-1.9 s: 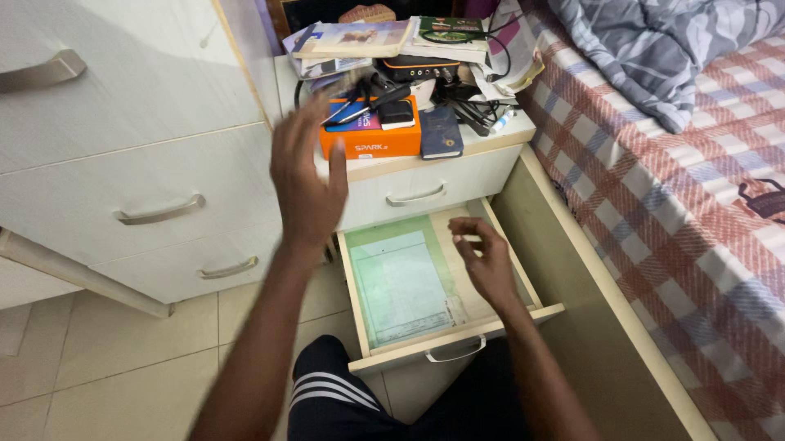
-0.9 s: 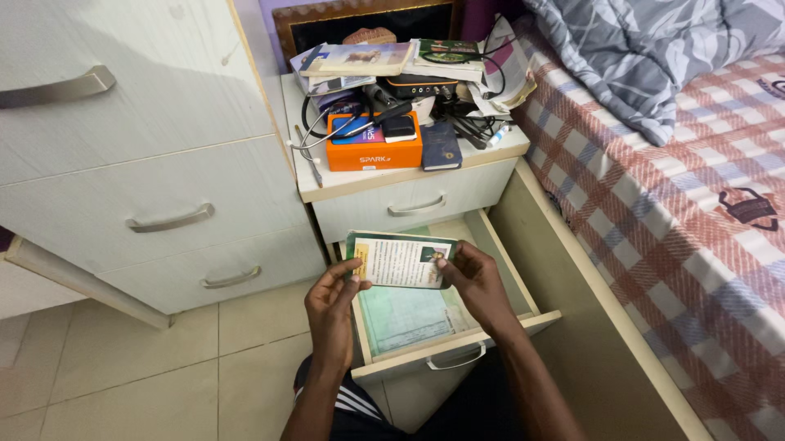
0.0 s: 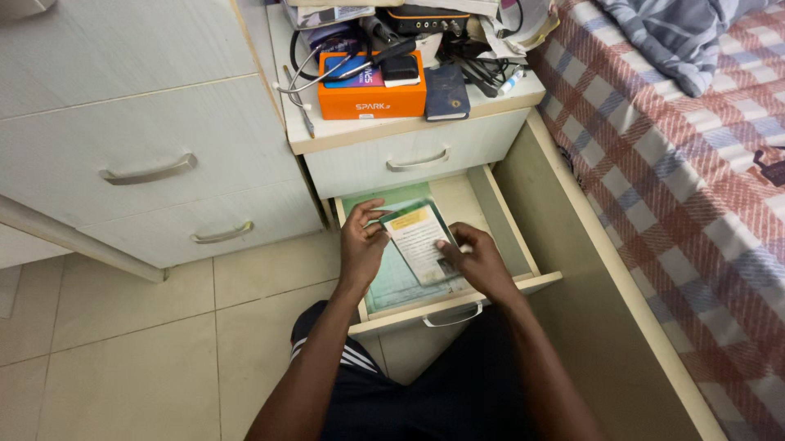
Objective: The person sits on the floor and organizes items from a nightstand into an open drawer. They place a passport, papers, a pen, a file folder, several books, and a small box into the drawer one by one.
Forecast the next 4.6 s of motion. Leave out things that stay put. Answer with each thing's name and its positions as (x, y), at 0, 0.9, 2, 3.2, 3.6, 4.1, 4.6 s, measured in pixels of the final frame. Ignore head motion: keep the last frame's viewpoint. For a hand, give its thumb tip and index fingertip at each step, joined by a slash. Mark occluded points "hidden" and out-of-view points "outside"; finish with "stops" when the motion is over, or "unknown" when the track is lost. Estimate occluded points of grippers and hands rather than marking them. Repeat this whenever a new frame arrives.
small yellow and green booklet: (420, 243) (394, 220) (363, 217) stops
left hand: (387, 235)/(383, 201) (371, 245)/(349, 210) (367, 253)/(336, 216) (382, 267)/(359, 237) (418, 176)/(417, 153) (460, 6)/outside (469, 4)/outside
right hand: (436, 244)/(438, 243) (415, 225)/(407, 211) (383, 226)/(379, 204) (399, 164)/(389, 151) (462, 128)/(457, 113) (514, 124)/(510, 109) (505, 130)/(501, 115)

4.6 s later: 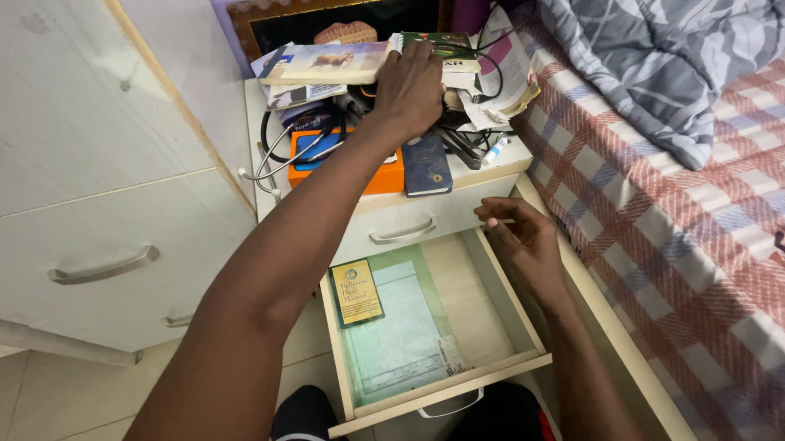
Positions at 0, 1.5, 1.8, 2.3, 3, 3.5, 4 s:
worn coverless textbook with pink text box: (505, 71) (505, 71) (500, 69) (492, 62) (514, 35) (551, 59) (581, 36)
left hand: (441, 90)/(437, 63) (438, 88)/(443, 76) (438, 89)/(443, 76) (420, 85)/(436, 67) (428, 74)/(432, 61) (429, 77)/(430, 63) (435, 77)/(432, 66)
right hand: (487, 221)/(482, 203) (519, 160)/(525, 145) (509, 95)/(506, 88) (507, 75)/(514, 79) (548, 7)/outside (608, 52)/(619, 37) (669, 59)/(688, 34)

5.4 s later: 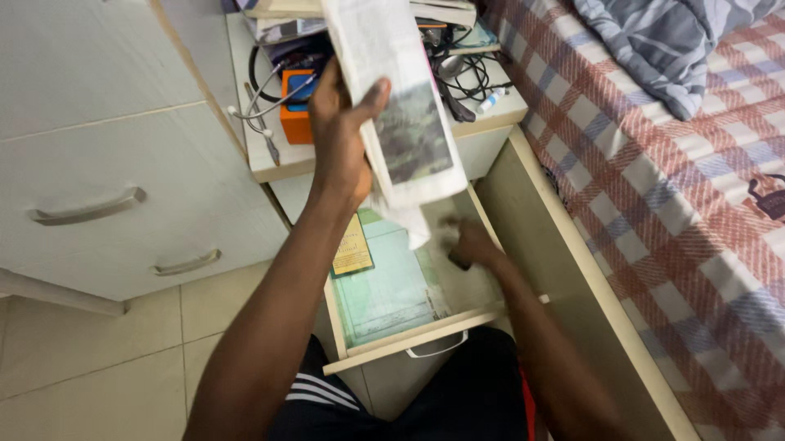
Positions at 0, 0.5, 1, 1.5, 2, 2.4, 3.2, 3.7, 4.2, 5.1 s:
worn coverless textbook with pink text box: (395, 98) (457, 191) (496, 161) (494, 170) (445, 218) (452, 250) (452, 246) (438, 243) (442, 239) (433, 233)
torn scrap of paper: (411, 224) hidden hidden hidden (399, 319) (381, 337) (386, 306) (429, 265) (433, 260) (422, 249)
left hand: (387, 89)/(367, 47) (411, 201)/(417, 151) (457, 170)/(455, 109) (452, 175)/(454, 127) (423, 211)/(416, 174) (419, 251)/(400, 220) (398, 300)/(385, 273) (425, 259)/(410, 248) (434, 276)/(427, 251) (418, 258)/(418, 253)
right hand: (441, 237)/(440, 220) (455, 237)/(459, 209) (489, 116)/(488, 103) (535, 107)/(518, 102) (482, 260)/(477, 223) (492, 268)/(493, 243) (479, 255)/(479, 226) (469, 254)/(477, 223) (445, 279)/(436, 266) (455, 288)/(428, 245)

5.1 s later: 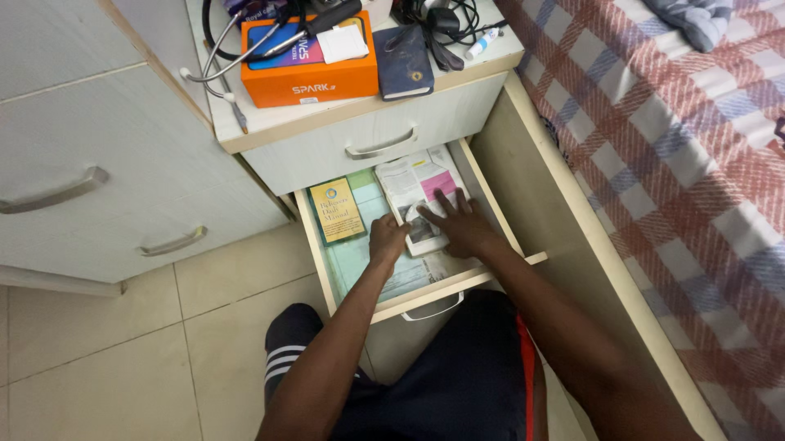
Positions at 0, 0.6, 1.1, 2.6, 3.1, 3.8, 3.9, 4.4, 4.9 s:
torn scrap of paper: (413, 213) (413, 208) (413, 207) (425, 192) (425, 192) (425, 192) (425, 192) (425, 192) hidden
book with white title page and green back cover: outside outside outside outside outside outside outside outside (459, 165)
left hand: (411, 223)/(410, 217) (415, 254)/(394, 213) (409, 258)/(393, 208) outside outside outside outside outside (369, 153)/(364, 123)
right hand: (450, 252)/(420, 209) (441, 253)/(418, 213) (427, 251)/(422, 211) (439, 64)/(437, 56) outside outside outside outside (578, 169)/(574, 165)

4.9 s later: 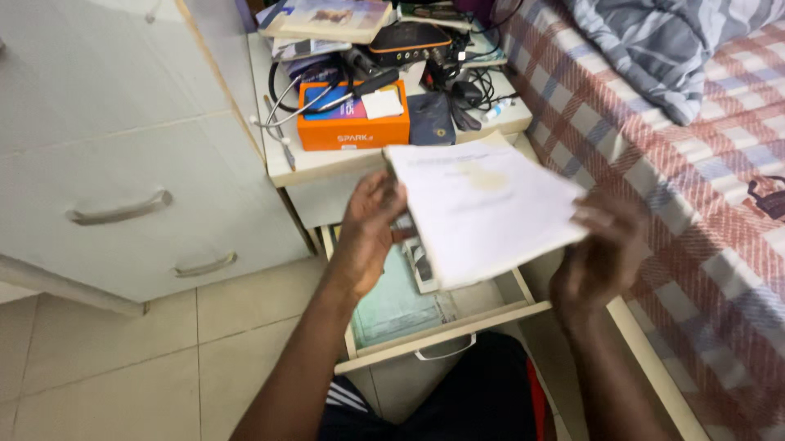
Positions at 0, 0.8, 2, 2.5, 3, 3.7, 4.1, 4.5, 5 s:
book with white title page and green back cover: (481, 208) (447, 254) (440, 234) stops
long checkbook with horse picture: (326, 20) (326, 20) (326, 20) (326, 20) (326, 20) (326, 20) (334, 20) (344, 22) (358, 73)
left hand: (404, 195)/(399, 172) (419, 265)/(392, 233) (416, 246)/(396, 217) (421, 271)/(415, 258) (425, 276)/(415, 261) (428, 216)/(431, 193) (362, 57)/(367, 19) (360, 50)/(359, 25) unknown
right hand: (582, 221)/(578, 216) (504, 288)/(495, 271) (460, 280)/(447, 250) (458, 281)/(451, 250) (460, 282)/(453, 251) (460, 267)/(457, 247) (459, 265)/(449, 258) (440, 257)/(434, 249) (422, 255)/(416, 245)

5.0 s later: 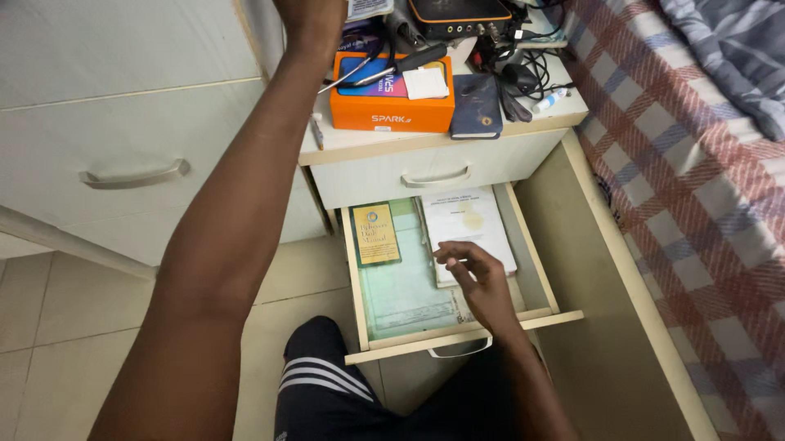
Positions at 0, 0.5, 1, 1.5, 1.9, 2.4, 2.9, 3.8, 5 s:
long checkbook with horse picture: (395, 58) (419, 139) (450, 242) (432, 279) (409, 249) (409, 248) (404, 247) (395, 244) (405, 251)
grey and white printed booklet: (367, 9) (367, 9) (367, 9) (367, 9) (367, 9) (367, 9) (367, 9) (367, 9) outside
right hand: (445, 261)/(439, 248) (440, 258)/(426, 249) (482, 246)/(455, 222) (440, 283)/(439, 255) (413, 252)/(420, 233) (412, 251)/(429, 223) (423, 241)/(423, 220) (405, 273)/(401, 252) (419, 273)/(411, 261)

